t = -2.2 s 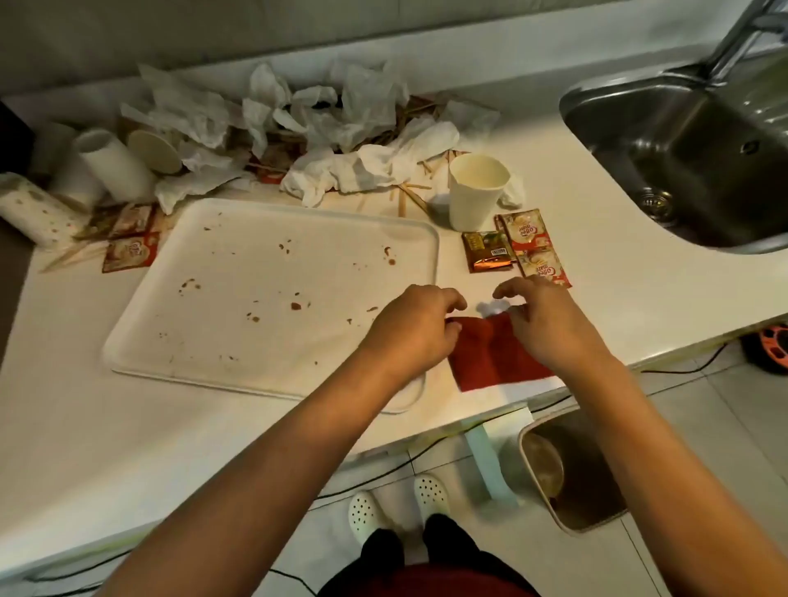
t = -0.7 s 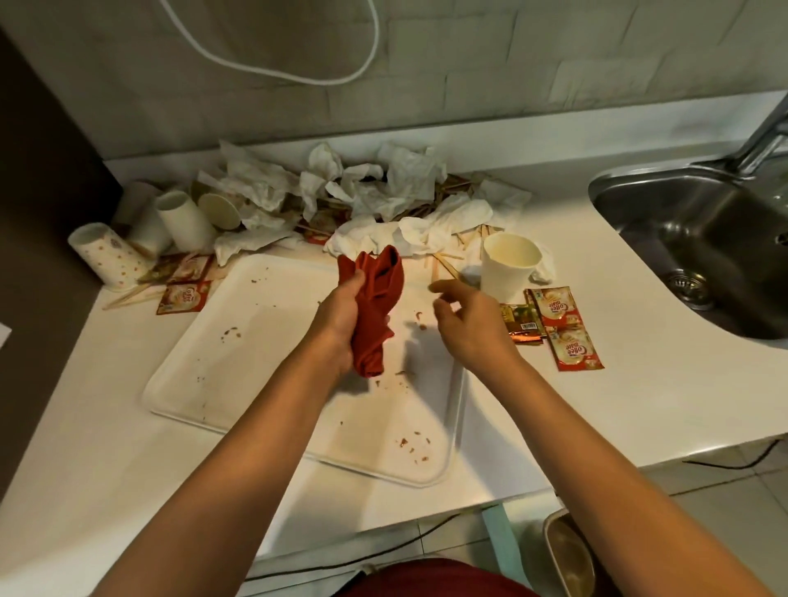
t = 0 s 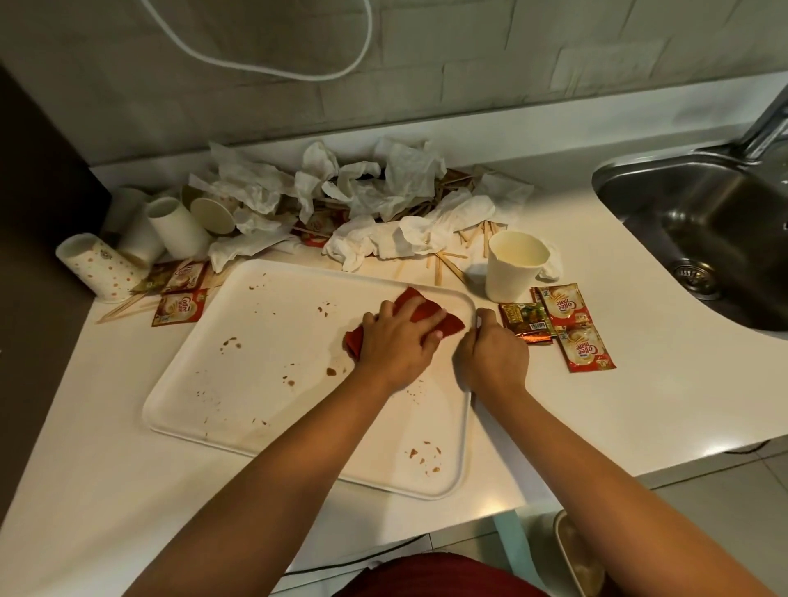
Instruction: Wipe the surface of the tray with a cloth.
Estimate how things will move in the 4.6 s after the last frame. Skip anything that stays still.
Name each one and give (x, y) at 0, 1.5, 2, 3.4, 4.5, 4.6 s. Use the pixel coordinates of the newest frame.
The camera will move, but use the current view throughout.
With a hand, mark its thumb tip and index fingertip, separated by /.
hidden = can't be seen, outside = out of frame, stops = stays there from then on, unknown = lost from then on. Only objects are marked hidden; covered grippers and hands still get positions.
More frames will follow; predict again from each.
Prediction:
red cloth: (404, 322) (393, 407) (387, 402) (270, 418) (259, 399) (247, 398)
left hand: (438, 329)/(441, 306) (440, 418)/(444, 405) (446, 413)/(448, 401) (330, 419)/(331, 416) (311, 372)/(308, 364) (295, 360)/(293, 353)

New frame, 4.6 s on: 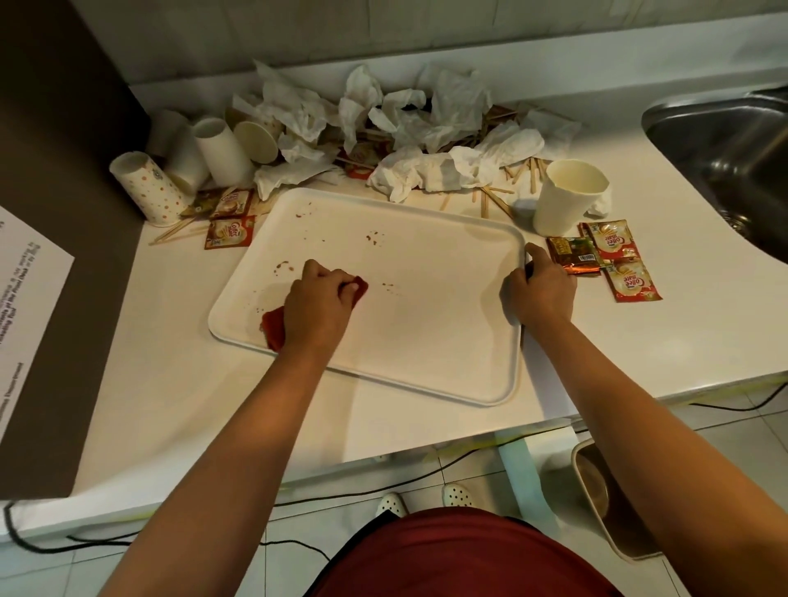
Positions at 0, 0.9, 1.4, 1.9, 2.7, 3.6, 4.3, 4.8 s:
red cloth: (310, 313) (305, 287) (388, 280) (340, 247) (366, 260) (324, 236) (348, 242) (288, 262)
white plastic tray: (380, 291) (383, 293) (379, 294) (379, 292) (383, 313) (387, 316) (390, 316) (393, 319)
left hand: (351, 282)/(346, 278) (348, 278)/(339, 259) (426, 280)/(434, 261) (369, 236)/(371, 220) (392, 247)/(399, 232) (353, 224)/(353, 205) (370, 230)/(371, 214) (310, 241)/(297, 232)
right hand: (522, 266)/(525, 247) (506, 260)/(517, 246) (446, 228)/(445, 218) (445, 225)/(444, 207) (444, 222)/(443, 219) (422, 213)/(421, 214) stops

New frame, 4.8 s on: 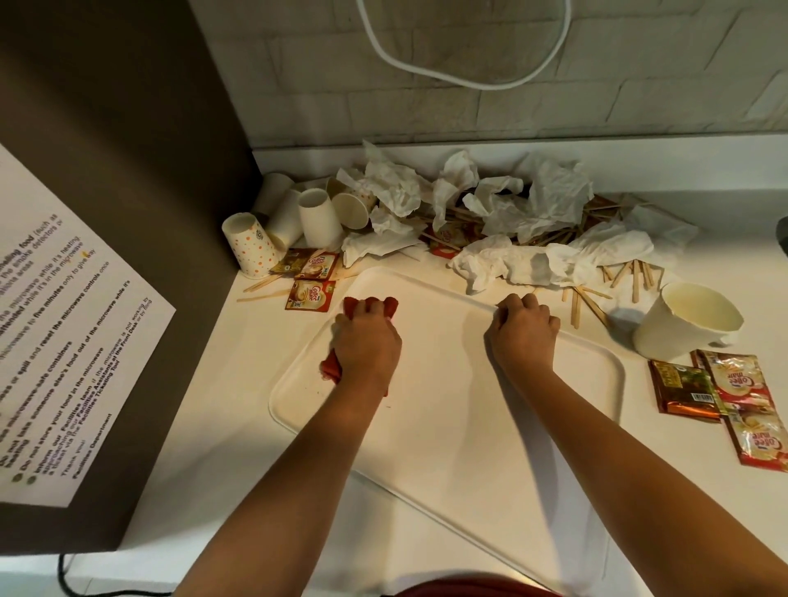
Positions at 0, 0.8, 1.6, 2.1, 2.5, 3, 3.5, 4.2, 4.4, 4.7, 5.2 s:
red cloth: (359, 335) (396, 360) (395, 349) (337, 381) (372, 373) (362, 382) (384, 388) (384, 408) (428, 382) (407, 389) (376, 372)
left hand: (385, 318)/(373, 305) (288, 370)/(294, 354) (289, 371)/(294, 355) (287, 371)/(297, 354) (290, 369)/(294, 358) (272, 393)/(273, 391) stops
right hand: (506, 307)/(507, 307) (377, 344)/(409, 310) (381, 358)/(357, 335) (308, 401)/(290, 381) (343, 384)/(334, 377) (326, 394)/(303, 386) (356, 401)/(337, 403) (363, 431)/(343, 440) (399, 393)/(380, 383) (371, 398)/(348, 384) (343, 386)/(321, 376)

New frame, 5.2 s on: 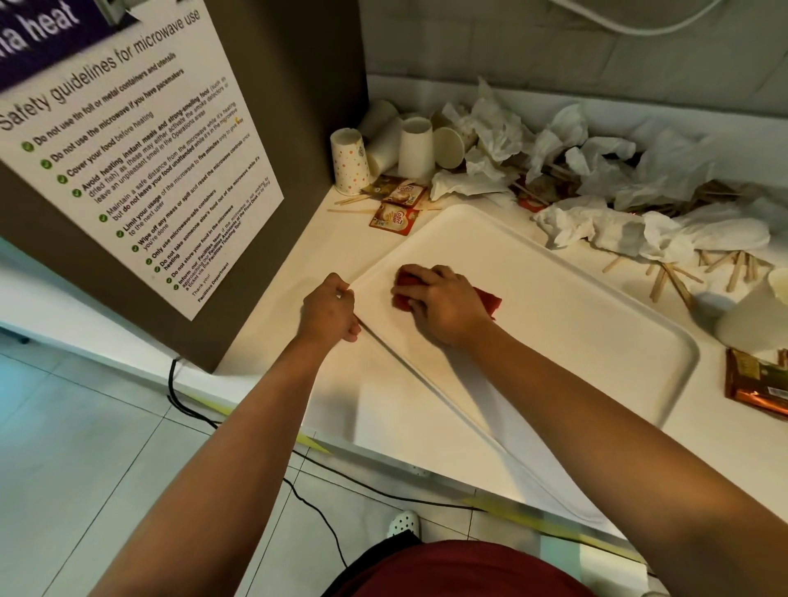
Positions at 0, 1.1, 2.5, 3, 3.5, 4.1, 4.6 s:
red cloth: (443, 295) (493, 286) (533, 298) (428, 283) (530, 276) (582, 339) (564, 341)
white plastic tray: (522, 345) (523, 345) (513, 342) (510, 341) (510, 342) (508, 347) (501, 343)
left hand: (345, 292)/(349, 294) (350, 292)/(352, 294) (352, 291)/(353, 296) (350, 290)/(351, 295) (352, 291)/(352, 295) (350, 290)/(350, 293) (428, 289)/(419, 257)
right hand: (411, 299)/(393, 287) (463, 272)/(457, 266) (496, 271)/(498, 265) (385, 281)/(380, 281) (498, 259)/(494, 253) (546, 307)/(545, 299) (637, 334)/(636, 320)

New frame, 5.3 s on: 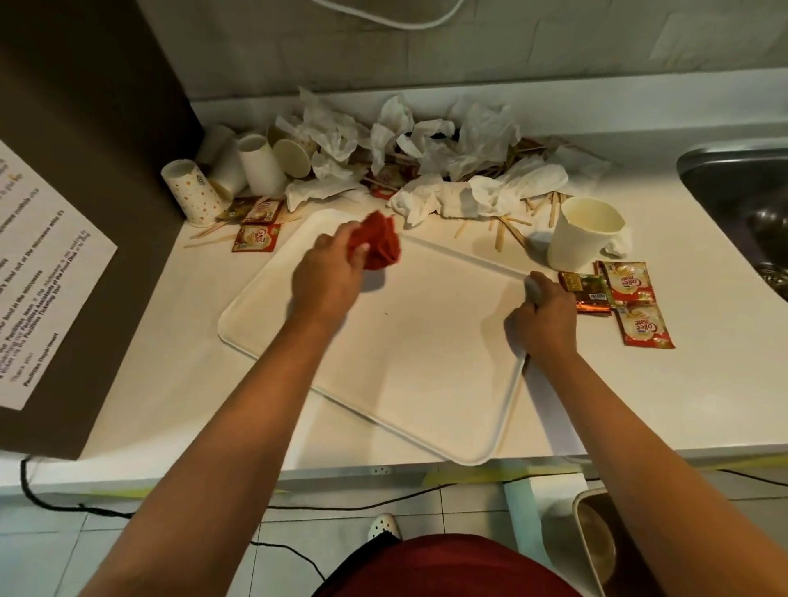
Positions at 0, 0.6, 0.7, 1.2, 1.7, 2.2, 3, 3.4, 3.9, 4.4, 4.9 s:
red cloth: (372, 243) (483, 372) (485, 353) (428, 327) (471, 442) (459, 388) (448, 379) (475, 441) (427, 372) (470, 454) (446, 414)
left hand: (358, 246)/(349, 228) (488, 371)/(483, 343) (487, 344)/(486, 329) (442, 347)/(435, 308) (493, 443)/(486, 439) (489, 414)/(467, 370) (468, 386)/(461, 366) (493, 421)/(458, 448) (431, 336)/(437, 369) (502, 443)/(466, 458) (470, 376)/(455, 423)
right hand: (528, 312)/(519, 292) (532, 303)/(522, 281) (533, 303)/(522, 283) (538, 303)/(529, 275) (539, 302)/(531, 275) (539, 303)/(529, 277) stops

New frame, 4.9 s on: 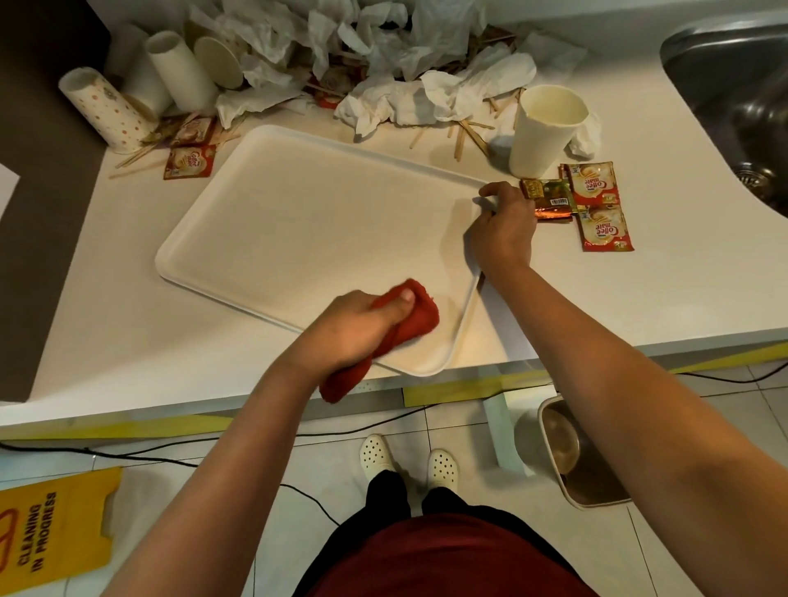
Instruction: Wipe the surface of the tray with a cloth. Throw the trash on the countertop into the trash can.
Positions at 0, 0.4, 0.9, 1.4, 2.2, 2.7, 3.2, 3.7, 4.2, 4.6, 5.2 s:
red cloth: (392, 327) (385, 313) (387, 270) (471, 214) (554, 297) (548, 298) (580, 292) stops
white plastic tray: (335, 241) (334, 242) (331, 246) (331, 246) (331, 246) (331, 246) (331, 246) (332, 250) (325, 249) (289, 271) (281, 284)
left hand: (415, 288)/(401, 336) (398, 261)/(415, 307) (355, 219)/(400, 214) (422, 199)/(433, 173) (531, 285)/(531, 262) (511, 268)/(511, 242) (305, 219)/(301, 205) (190, 236)/(188, 200) (174, 251)/(173, 214) (122, 302)/(116, 263) (224, 289)/(198, 250)
right hand: (498, 212)/(484, 189) (499, 212)/(487, 189) (484, 190)/(477, 179) (495, 219)/(497, 187) (583, 257)/(589, 252) (582, 255)/(577, 251) (499, 219)/(498, 197) (488, 245)/(499, 238) (492, 221)/(502, 217) (442, 213)/(445, 220) (420, 208)/(430, 185)

